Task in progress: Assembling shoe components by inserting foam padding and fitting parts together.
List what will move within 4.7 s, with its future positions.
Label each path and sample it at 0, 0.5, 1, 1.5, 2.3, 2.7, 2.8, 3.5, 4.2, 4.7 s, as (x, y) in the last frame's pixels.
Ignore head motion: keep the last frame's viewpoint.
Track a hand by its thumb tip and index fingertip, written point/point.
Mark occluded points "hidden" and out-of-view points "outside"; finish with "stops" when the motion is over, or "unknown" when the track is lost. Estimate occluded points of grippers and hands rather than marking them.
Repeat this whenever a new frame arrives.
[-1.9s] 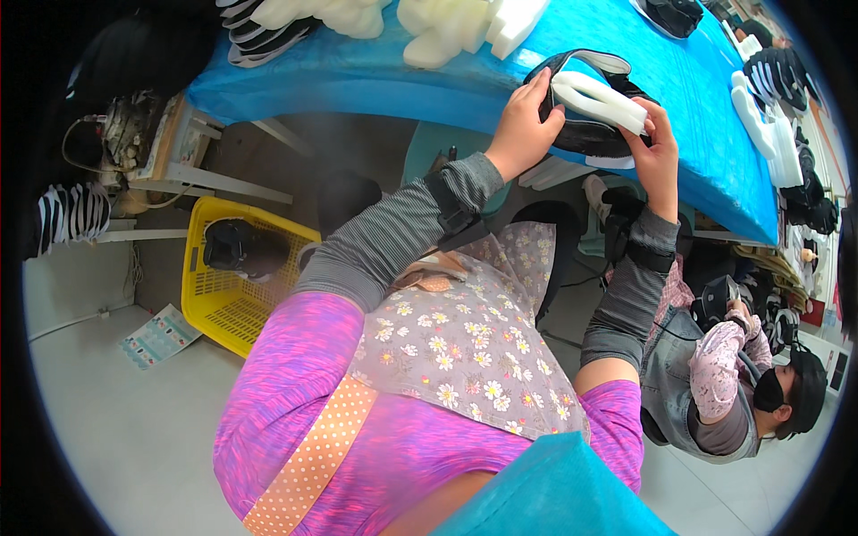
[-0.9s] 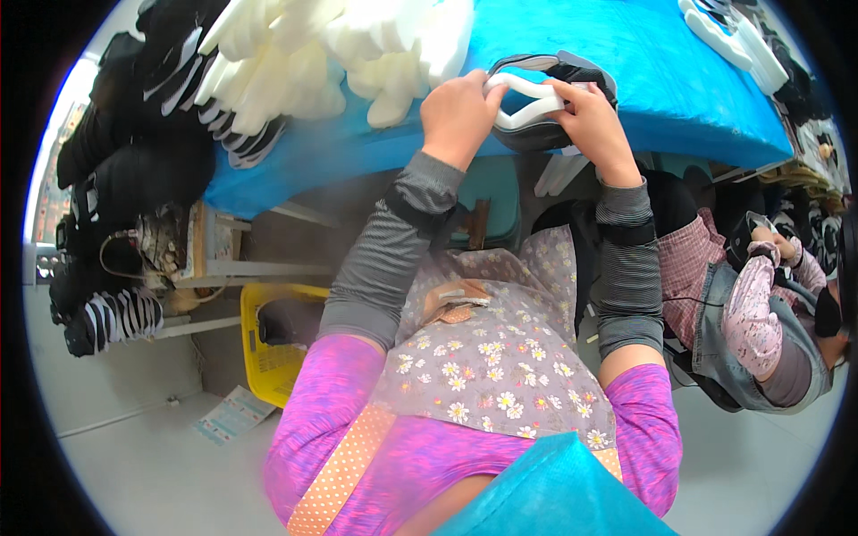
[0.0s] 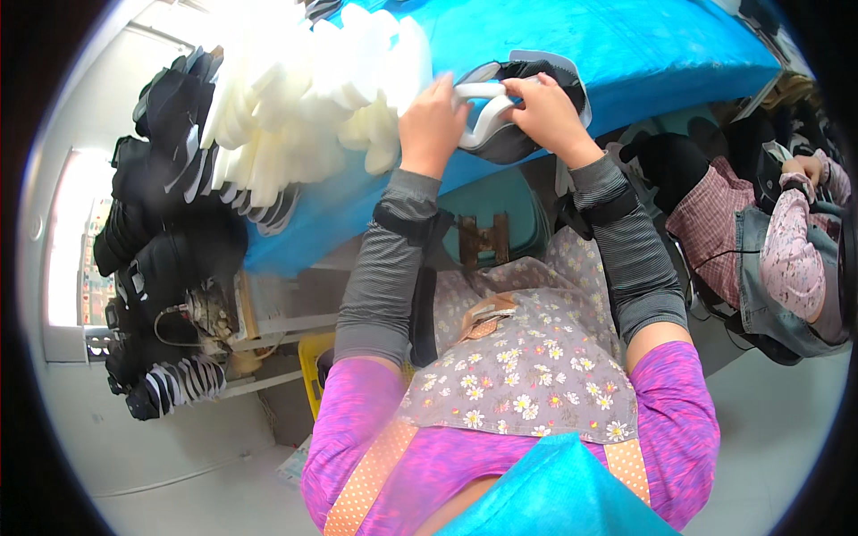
white foam collar padding: (483, 110) (479, 113) (482, 97) (484, 95) (470, 90) (468, 92) (472, 92) (471, 93) (473, 87) (479, 88)
left hand: (467, 96)/(456, 75) (463, 93)/(462, 64) (468, 84)/(476, 55) (479, 76)/(475, 64) (463, 132)/(464, 107) (451, 134)/(453, 122) (457, 138)/(459, 118) (480, 133)/(470, 112) (519, 129)/(505, 97) (512, 128)/(497, 111)
right hand: (506, 107)/(501, 87) (506, 109)/(498, 95) (508, 91)/(501, 78) (507, 89)/(501, 76) (495, 92)/(499, 78) (500, 98)/(495, 86) (501, 99)/(497, 86) (513, 103)/(504, 97) (518, 108)/(509, 105) (531, 100)/(515, 96)

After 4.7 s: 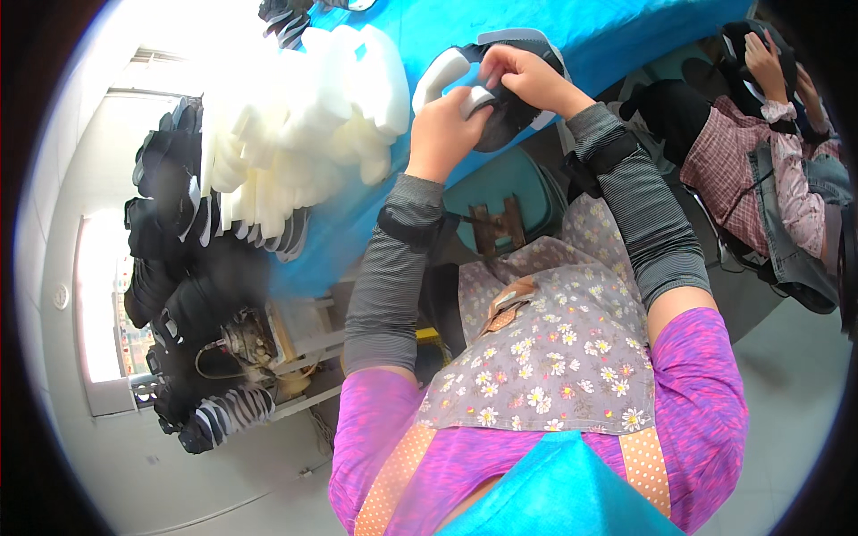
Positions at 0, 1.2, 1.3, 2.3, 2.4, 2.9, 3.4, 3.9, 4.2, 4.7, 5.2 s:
black shoe upper: (509, 96) (514, 167) (510, 166) (385, 219) (392, 225) (434, 220) (497, 220) (539, 201) (564, 232) (608, 238) (573, 192)
white foam collar padding: (449, 80) (427, 134) (422, 140) (286, 204) (303, 219) (403, 257) (460, 236) (515, 216) (545, 206) (595, 208) (519, 171)
left hand: (491, 113)/(473, 99) (476, 166)/(448, 135) (471, 182)/(448, 151) (367, 253)/(334, 243) (325, 258)/(314, 255) (297, 272)/(303, 257) (366, 261)/(385, 267) (337, 293)/(362, 278) (439, 257)/(454, 251) (474, 247)/(487, 249) (421, 268)/(416, 294)
right hand: (505, 79)/(487, 79) (565, 85)/(543, 95) (567, 90)/(544, 97) (468, 237)/(456, 213) (490, 231)/(479, 207) (608, 223)/(615, 168) (631, 223)/(628, 201) (665, 164)/(656, 124) (672, 143)/(662, 114) (645, 138)/(636, 110) (616, 160)/(610, 134)

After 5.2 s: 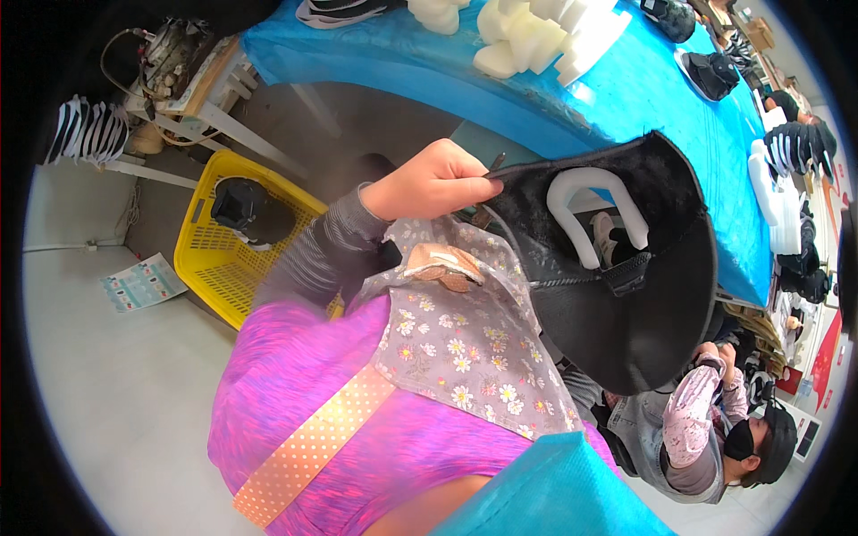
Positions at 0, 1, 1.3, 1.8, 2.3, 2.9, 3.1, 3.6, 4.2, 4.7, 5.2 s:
black shoe upper: (610, 261) (558, 257) (543, 245) (526, 229) (548, 180) (492, 146) (493, 157) (484, 165) stops
white foam collar padding: (595, 208) (504, 216) (503, 218) (486, 216) (525, 155) (495, 152) (486, 150) hidden hidden hidden hidden
left hand: (496, 188)/(455, 198) (476, 295)/(518, 311) (481, 305)/(528, 321) (485, 296)/(539, 314) (521, 259)/(562, 262) (457, 167)/(479, 151) (460, 168)/(481, 144) (468, 156)/(482, 137) (497, 139)/(486, 129) stops
right hand: (620, 264)/(629, 246) (549, 264)/(559, 245) (555, 267)/(564, 244) (516, 282)/(514, 240) (535, 235)/(527, 206) (509, 171)/(513, 158) (501, 176)/(508, 160) (502, 176)/(511, 157) (502, 143)/(500, 148) (498, 141)/(501, 158) (494, 141)/(495, 156)

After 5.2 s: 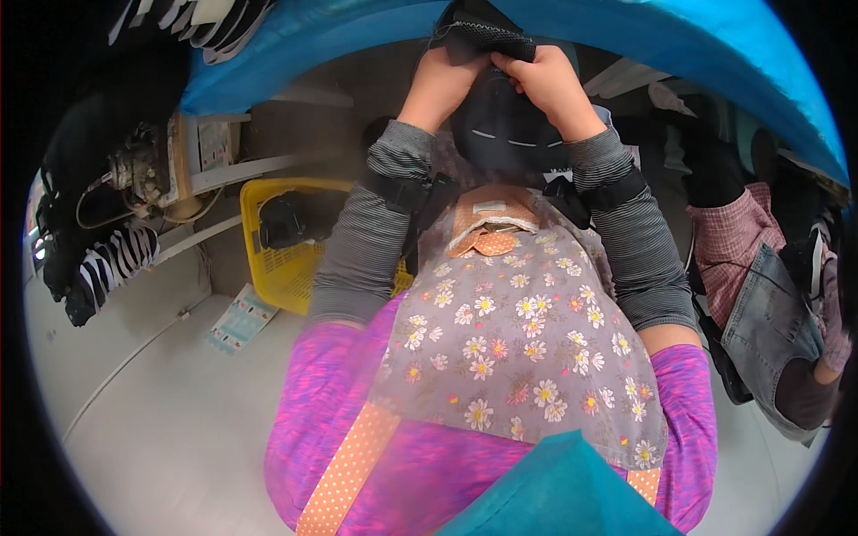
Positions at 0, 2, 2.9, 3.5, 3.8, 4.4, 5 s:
right hand: (489, 57)/(501, 72) (502, 51)/(497, 56) (505, 49)/(499, 53) (506, 46)/(501, 50) (499, 48)/(501, 52) (492, 49)/(497, 54) (490, 47)/(499, 57)

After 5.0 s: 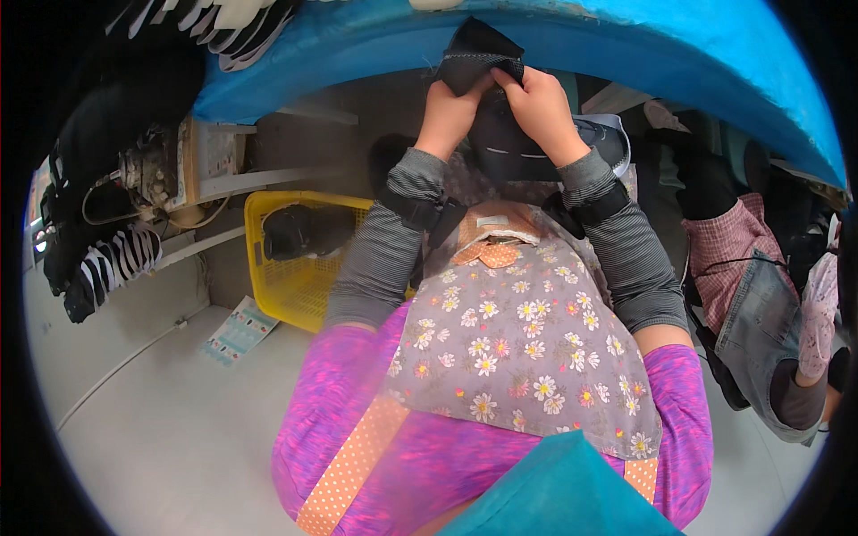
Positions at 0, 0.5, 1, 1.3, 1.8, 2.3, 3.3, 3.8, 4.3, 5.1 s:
black shoe upper: (504, 110) (502, 107) (508, 109) (517, 111) (505, 115) (511, 104) (522, 111) (518, 111) (513, 100) (526, 124)
left hand: (489, 78)/(488, 73) (498, 79)/(492, 71) (496, 85)/(487, 75) (470, 85)/(464, 74) (429, 87)/(412, 112) (470, 73)/(468, 71) (521, 39)/(486, 42) (509, 44)/(477, 55) (499, 42)/(473, 58) (507, 68)/(483, 83)
right hand: (495, 71)/(503, 80) (508, 73)/(501, 77) (553, 95)/(568, 75) (551, 168)/(551, 159) (558, 134)/(531, 119) (533, 141)/(519, 117) (554, 130)/(533, 111) (548, 132)/(530, 120) (544, 121)/(565, 123) (540, 132)/(542, 118)

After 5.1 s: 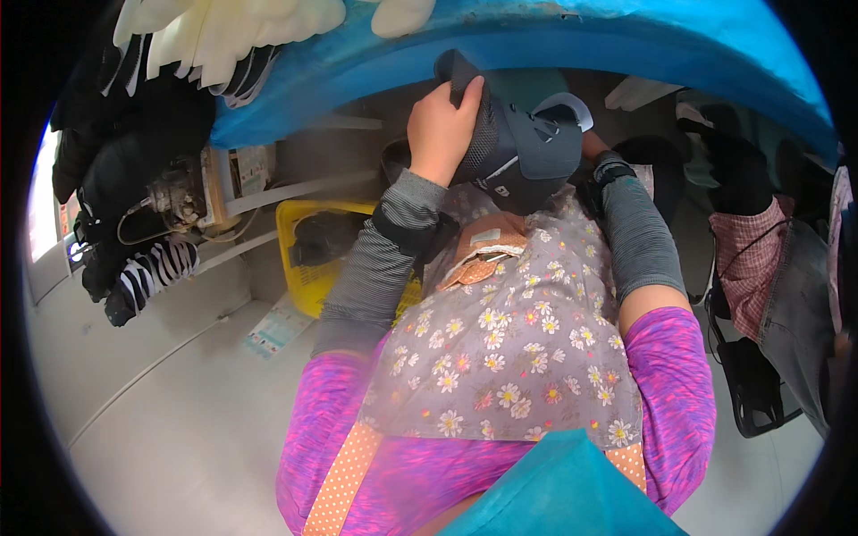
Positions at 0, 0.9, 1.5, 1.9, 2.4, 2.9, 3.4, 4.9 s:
left hand: (483, 83)/(466, 100) (494, 68)/(467, 79) (505, 68)/(474, 78) (490, 72)/(464, 81) (492, 68)/(472, 82) (488, 74)/(466, 82) (497, 73)/(474, 87) (486, 70)/(468, 87)
right hand: (554, 132)/(557, 116) (541, 154)/(513, 133) (526, 169)/(508, 144) (525, 171)/(510, 152) (527, 170)/(507, 145) (522, 171)/(507, 152) (523, 172)/(505, 149) (527, 166)/(512, 150)

